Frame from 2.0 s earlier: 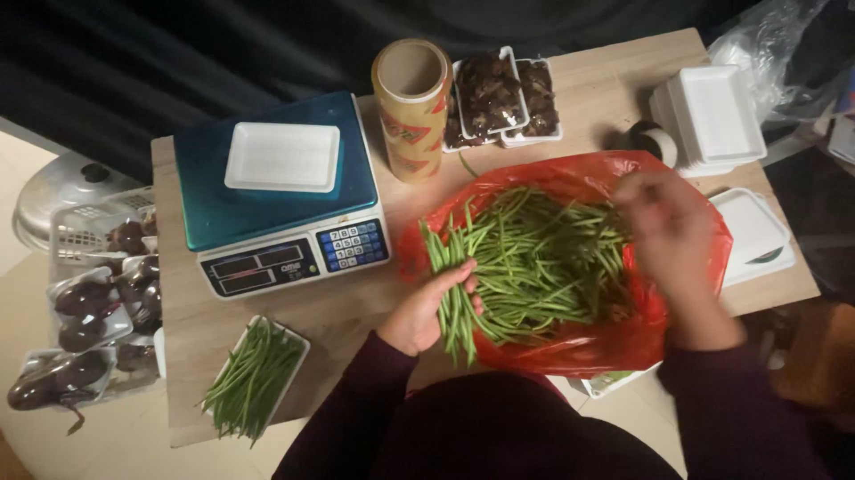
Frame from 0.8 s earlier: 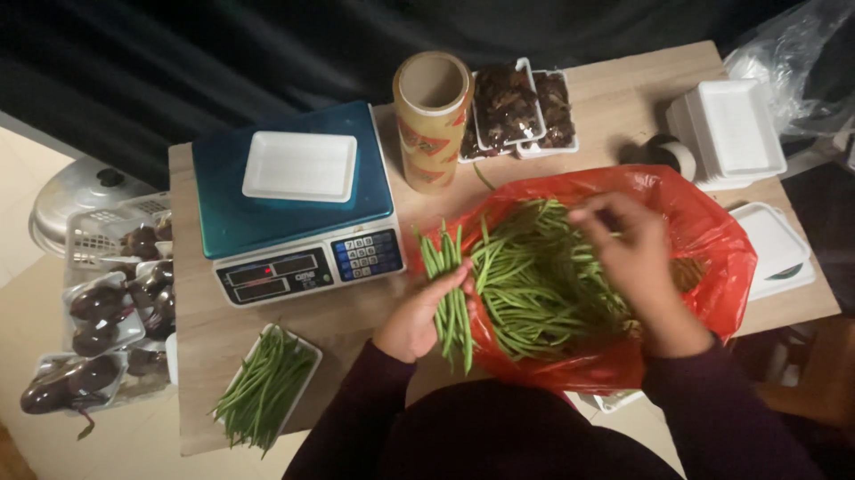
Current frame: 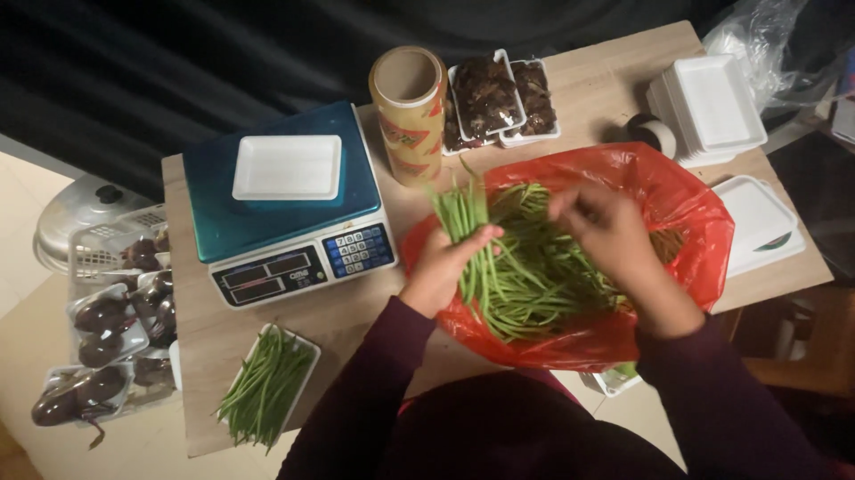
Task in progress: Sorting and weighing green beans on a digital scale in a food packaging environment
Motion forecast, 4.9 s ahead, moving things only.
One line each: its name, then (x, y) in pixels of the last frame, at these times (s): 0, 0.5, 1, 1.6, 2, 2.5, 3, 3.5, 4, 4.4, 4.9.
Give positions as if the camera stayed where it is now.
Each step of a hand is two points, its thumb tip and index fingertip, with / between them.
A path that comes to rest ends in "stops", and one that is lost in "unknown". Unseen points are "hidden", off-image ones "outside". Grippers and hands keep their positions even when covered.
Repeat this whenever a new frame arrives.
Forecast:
bunch of green beans: (469, 240) (431, 240) (437, 266) (489, 302) (473, 283) (477, 285) (433, 270) (429, 288) (455, 275) (424, 285) (441, 281)
left hand: (494, 227)/(488, 221) (460, 210)/(455, 217) (456, 251)/(463, 246) (524, 273)/(527, 284) (492, 262)/(502, 258) (495, 266)/(504, 260) (440, 225)/(447, 239) (445, 259)/(448, 264) (482, 263)/(478, 251) (445, 259)/(446, 250) (453, 265)/(461, 267)
right hand: (556, 206)/(550, 201) (542, 282)/(545, 270) (595, 221)/(589, 215) (519, 247)/(516, 248) (565, 206)/(547, 213) (544, 233)/(538, 225) (513, 266)/(506, 252) (542, 252)/(551, 253) (501, 252)/(498, 247) (527, 301)/(540, 285) (527, 305)/(530, 290)

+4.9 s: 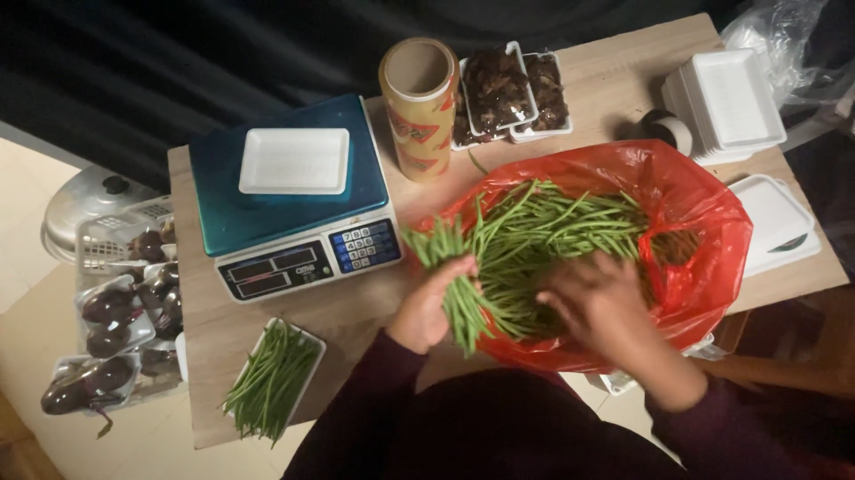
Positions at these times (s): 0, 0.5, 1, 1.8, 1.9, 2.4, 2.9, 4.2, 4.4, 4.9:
bunch of green beans: (454, 277) (453, 293) (480, 285) (453, 277) (427, 272) (443, 281) (473, 280) (492, 266) (470, 265) (485, 280)
left hand: (466, 261)/(474, 263) (461, 270)/(472, 262) (490, 269)/(499, 261) (465, 263)/(463, 250) (436, 257)/(439, 250) (460, 262)/(458, 252) (500, 269)/(488, 253) (530, 268)/(515, 229) (494, 253)/(496, 235) (511, 267)/(510, 252)
right hand: (542, 303)/(545, 288) (638, 260)/(636, 257) (556, 288)/(558, 284) (574, 297)/(565, 307) (643, 253)/(638, 242) (633, 264)/(641, 251) (623, 228)/(624, 221) (504, 238)/(514, 238) (617, 203)/(618, 202) (612, 238)/(624, 231)

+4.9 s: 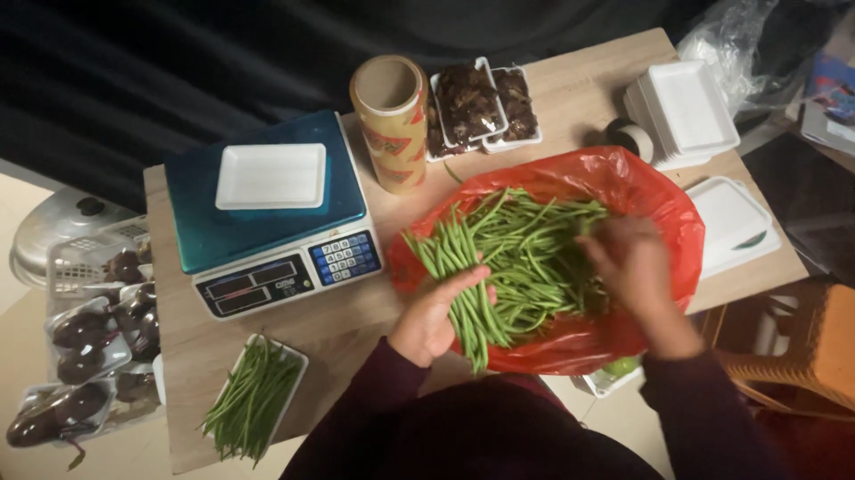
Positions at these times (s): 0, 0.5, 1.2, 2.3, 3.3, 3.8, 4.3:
bunch of green beans: (461, 285) (486, 304) (488, 300) (468, 290) (476, 286) (465, 278) (453, 282)
left hand: (485, 271)/(484, 257) (518, 284)/(521, 283) (516, 307)/(510, 280) (495, 283)/(489, 266) (496, 283)/(500, 269) (493, 279)/(479, 243) (474, 276)/(461, 258)
right hand: (582, 240)/(592, 233) (510, 363)/(510, 351) (542, 257)/(544, 255) (591, 224)/(597, 209) (505, 333)/(492, 312) (486, 300)/(492, 283) (558, 232)/(562, 230)

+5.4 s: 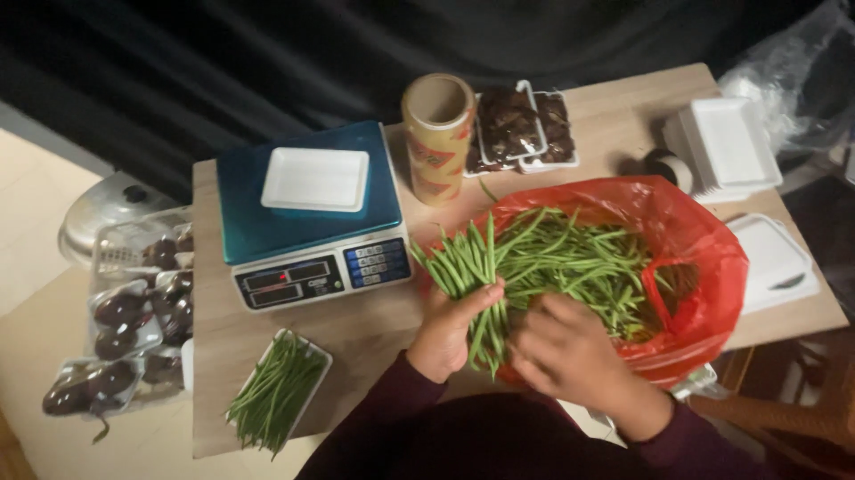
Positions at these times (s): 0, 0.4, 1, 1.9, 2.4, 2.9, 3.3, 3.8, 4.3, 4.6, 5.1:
bunch of green beans: (474, 288) (413, 277) (400, 274) (318, 207) (314, 171) (309, 171) (296, 177) (299, 177) (303, 179) (303, 179) (315, 171)
white foam tray: (315, 180) (315, 180) (315, 180) (315, 180) (307, 176) (295, 177) (295, 178) (302, 178) (299, 182) (299, 182) (309, 172)
red plastic bag of green beans: (590, 280) (590, 280) (590, 280) (590, 280) (590, 280) (590, 280) (590, 280) (590, 280) (590, 280) (590, 280) (567, 262)
left hand: (500, 289)/(491, 271) (443, 262)/(426, 246) (433, 260)/(414, 241) (316, 193)/(303, 177) (312, 222)/(306, 212) (287, 216)/(287, 207) (283, 203)/(239, 177) (293, 213)/(247, 188) (285, 257)/(272, 253) (385, 261)/(395, 256) (309, 207)/(298, 206)
right hand: (509, 346)/(522, 345) (430, 315)/(452, 276) (432, 277)/(435, 274) (336, 240)/(326, 230) (328, 183)/(318, 168) (319, 176)/(312, 163) (310, 200)/(283, 159) (316, 183)/(289, 164) (404, 187)/(384, 161) (631, 257)/(625, 246) (471, 264)/(486, 263)

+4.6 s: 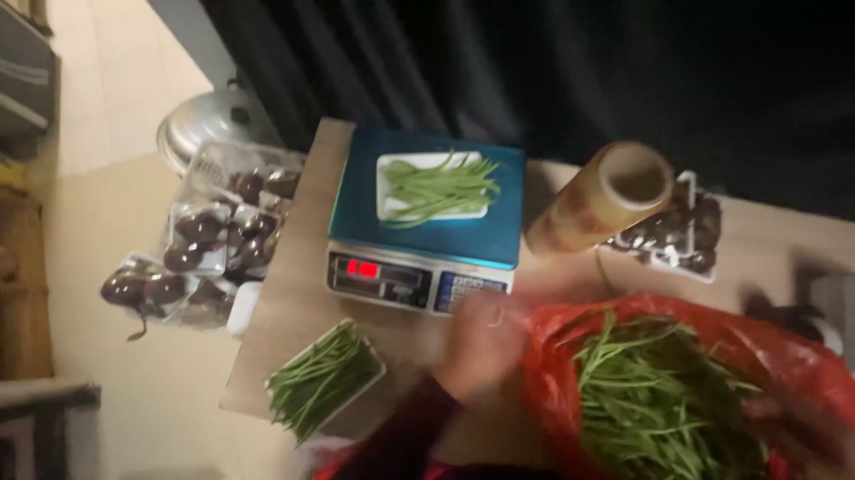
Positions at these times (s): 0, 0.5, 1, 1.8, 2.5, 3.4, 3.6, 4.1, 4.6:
red plastic bag of green beans: (675, 393) (715, 396) (719, 419) (773, 440) (779, 420) (783, 449) (786, 452) (851, 476) (851, 476)
small bunch of green beans: hidden hidden hidden hidden hidden hidden hidden (801, 443) (727, 433)
left hand: (508, 310)/(519, 309) (422, 206)/(413, 201) (417, 190)/(412, 182) (771, 406)/(764, 395) (793, 340)/(815, 332) outside outside outside (747, 424)/(754, 421)
right hand: (753, 406)/(747, 390) (584, 344)/(600, 351) (627, 382)/(606, 358) outside (777, 407)/(807, 361) outside/(847, 438) (839, 438)/(827, 441) (789, 465)/(790, 456) (831, 401)/(833, 391)

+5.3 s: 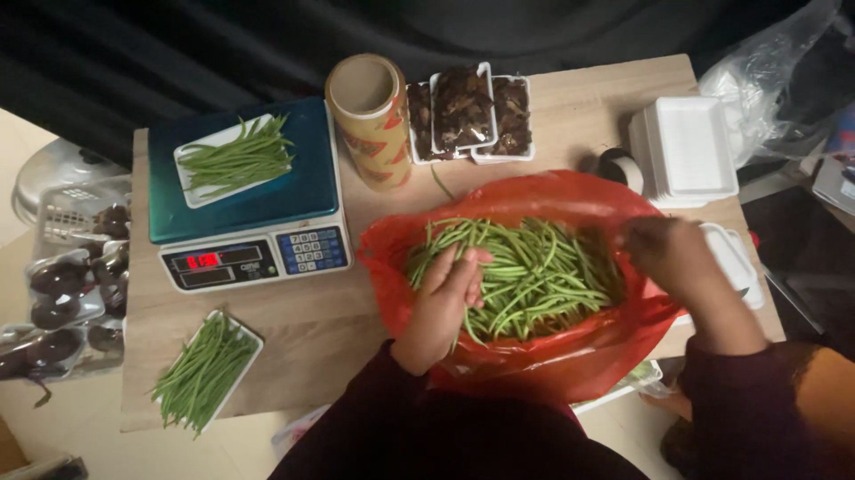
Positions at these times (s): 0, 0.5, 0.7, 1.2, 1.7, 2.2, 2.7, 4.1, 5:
small bunch of green beans: (461, 280) (477, 284) (477, 285) (516, 262) (500, 275) (425, 279) (380, 294) (405, 346) (388, 291)
left hand: (469, 253)/(493, 258) (485, 258)/(502, 261) (482, 258)/(499, 261) (512, 244)/(524, 245) (511, 273)/(518, 267) (419, 239)/(442, 248) (385, 263)/(390, 265) (413, 301)/(424, 320) (383, 275)/(397, 278)
right hand: (612, 239)/(610, 234) (590, 246)/(594, 238) (571, 261)/(572, 251) (543, 251)/(540, 243) (515, 247)/(513, 253) (539, 223)/(532, 215) (456, 239)/(473, 236) (571, 266)/(576, 264) (420, 396)/(403, 367)

